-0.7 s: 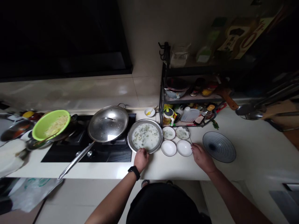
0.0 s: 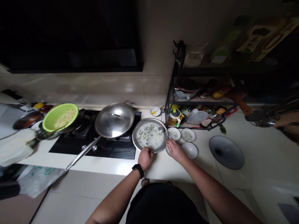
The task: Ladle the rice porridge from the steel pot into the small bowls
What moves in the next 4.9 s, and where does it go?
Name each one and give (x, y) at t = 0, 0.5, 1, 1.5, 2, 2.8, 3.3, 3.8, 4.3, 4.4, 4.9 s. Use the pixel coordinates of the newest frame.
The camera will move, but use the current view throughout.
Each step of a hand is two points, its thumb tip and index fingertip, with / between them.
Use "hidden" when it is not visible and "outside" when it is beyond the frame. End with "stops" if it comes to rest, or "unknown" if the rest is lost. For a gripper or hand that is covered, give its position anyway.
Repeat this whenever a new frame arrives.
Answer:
small steel ladle: (164, 134) (167, 139) (177, 140) (182, 153) (177, 149) (161, 135) (164, 137) (169, 139) (182, 136) (180, 136) (175, 139)
right hand: (167, 144)/(164, 143) (177, 138)/(177, 140) (194, 144)/(192, 145) (193, 161)/(192, 161) (184, 167)/(179, 162) (171, 135)/(171, 137) (176, 137)/(175, 138) (183, 139)/(182, 141) (191, 140)/(190, 141) (186, 145)/(185, 143) (180, 150)/(177, 147)

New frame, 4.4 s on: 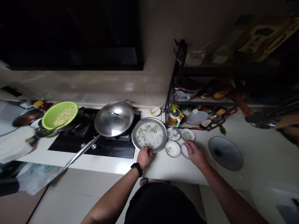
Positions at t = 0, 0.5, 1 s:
small steel ladle: (179, 136) (174, 139) (160, 133)
right hand: (186, 145)/(185, 143) (180, 150)/(176, 147) (164, 139)/(163, 138)

